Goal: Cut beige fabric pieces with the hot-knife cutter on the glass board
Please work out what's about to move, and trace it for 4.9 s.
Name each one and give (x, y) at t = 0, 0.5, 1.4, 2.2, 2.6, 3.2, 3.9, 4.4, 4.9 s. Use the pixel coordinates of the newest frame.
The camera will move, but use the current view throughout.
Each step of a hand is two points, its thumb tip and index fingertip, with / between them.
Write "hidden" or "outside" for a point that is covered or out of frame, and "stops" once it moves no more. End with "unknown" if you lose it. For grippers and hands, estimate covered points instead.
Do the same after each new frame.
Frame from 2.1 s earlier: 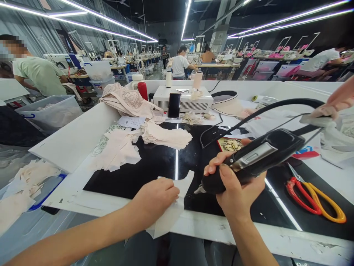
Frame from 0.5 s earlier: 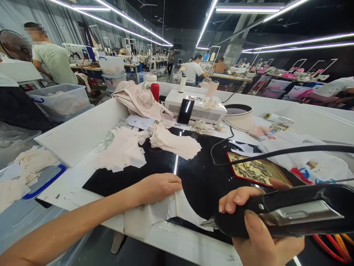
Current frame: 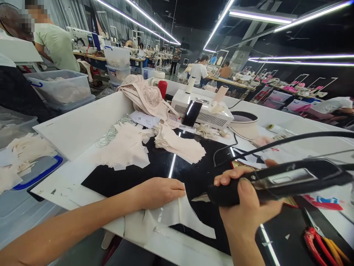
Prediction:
black hot-knife cutter: (274, 185) (249, 169) (261, 178) (265, 183) (261, 183) (260, 184) (267, 190) (315, 222) (334, 240)
beige fabric piece: (166, 214) (168, 213) (168, 213) (170, 212) (169, 213) (169, 213) (171, 213) (167, 200) (167, 201)
left hand: (176, 193)/(184, 197) (177, 194)/(184, 197) (175, 193)/(184, 196) (181, 207)/(187, 205) (182, 208)/(187, 207) (179, 208)/(185, 209) (177, 207)/(185, 209) (187, 220)/(195, 223) (188, 223)/(196, 219)
right hand: (237, 174)/(268, 160) (219, 162)/(246, 152) (228, 170)/(256, 160) (229, 174)/(259, 162) (226, 174)/(257, 160) (224, 175)/(253, 161) (228, 181)/(256, 169) (258, 202)/(285, 207) (262, 213)/(290, 220)

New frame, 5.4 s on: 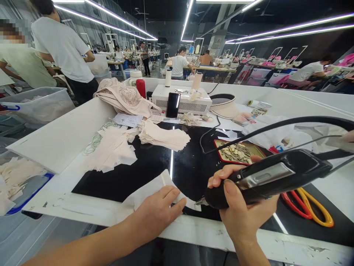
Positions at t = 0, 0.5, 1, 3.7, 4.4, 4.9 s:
black hot-knife cutter: (265, 178) (256, 170) (240, 162) (237, 151) stops
beige fabric piece: (157, 190) (156, 190) (154, 190) (155, 147) (163, 139) (157, 141)
left hand: (178, 206)/(184, 199) (179, 205)/(184, 200) (178, 205)/(184, 200) (148, 123)/(150, 123) (136, 126)/(134, 124) (115, 140)/(112, 137)
right hand: (222, 175)/(250, 162) (217, 167)/(243, 154) (206, 162)/(229, 148) unknown

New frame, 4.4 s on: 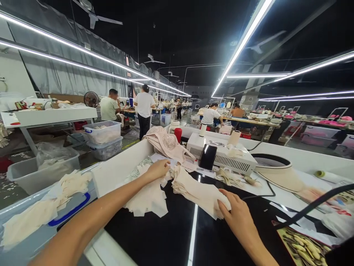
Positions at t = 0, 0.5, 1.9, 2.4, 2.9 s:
beige fabric piece: (147, 194) (145, 193) (160, 261) outside (175, 260)
left hand: (172, 169)/(169, 166) (149, 176)/(147, 172) (178, 235)/(172, 244) (181, 235)/(168, 243) (194, 228)/(189, 236)
right hand: (219, 200)/(216, 192) (199, 220)/(193, 214) (173, 253)/(173, 257) unknown

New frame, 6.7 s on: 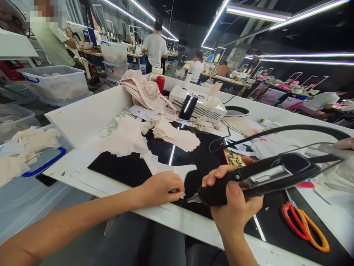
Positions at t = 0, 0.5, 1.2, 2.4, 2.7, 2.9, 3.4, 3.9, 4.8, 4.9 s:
black hot-knife cutter: (257, 180) (249, 174) (249, 175) (251, 181) (250, 181) (251, 181) (251, 180) stops
right hand: (224, 175)/(242, 158) (217, 172)/(235, 158) (217, 172)/(235, 159) (215, 178)/(234, 164) (215, 178)/(234, 165) (216, 178)/(234, 165) (217, 178)/(235, 164) stops

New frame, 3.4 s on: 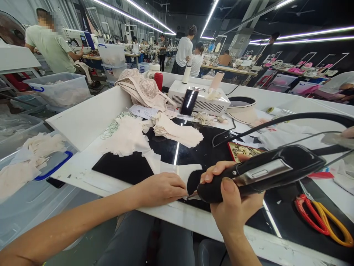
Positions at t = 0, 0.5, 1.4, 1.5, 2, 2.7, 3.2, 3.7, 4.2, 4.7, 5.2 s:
black hot-knife cutter: (258, 174) (258, 173) (261, 172) (260, 172) (263, 173) (254, 172) (282, 165) (252, 148) (249, 146) stops
beige fabric piece: (172, 170) (172, 171) (172, 170) (172, 170) (172, 170) (172, 170) (168, 178) (165, 178) stops
left hand: (184, 196)/(188, 199) (181, 195)/(185, 199) (181, 196)/(187, 200) (181, 196)/(187, 200) (181, 196)/(187, 199) (180, 197)/(187, 195) (174, 207)/(181, 204) (190, 180)/(193, 182) (187, 173)/(191, 176) (185, 172)/(189, 172) (186, 174)/(190, 172)
right hand: (220, 173)/(240, 158) (221, 173)/(239, 158) (223, 171)/(241, 157) (223, 171)/(240, 157) (224, 170)/(242, 157) (216, 169)/(235, 157) (236, 160)/(256, 151) (227, 144)/(240, 143) (224, 143)/(236, 142) stops

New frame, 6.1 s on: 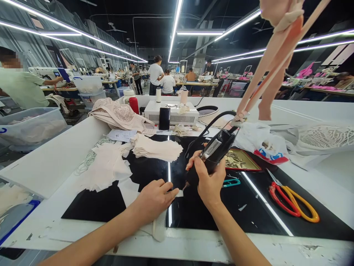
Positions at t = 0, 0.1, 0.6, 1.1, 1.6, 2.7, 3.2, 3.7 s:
black hot-knife cutter: (212, 155) (216, 158) (216, 162) (218, 162) (215, 161) (209, 159) (208, 164) (214, 165)
left hand: (172, 194)/(178, 190) (172, 194)/(177, 190) (169, 194)/(175, 194) (163, 198)/(170, 202) (162, 201)/(170, 204) stops
right hand: (194, 156)/(203, 154) (195, 158)/(205, 156) (195, 163)/(206, 157) (195, 164)/(208, 154) (194, 161)/(207, 153) (192, 159)/(203, 150) (187, 166)/(199, 156) (194, 165)/(207, 155)

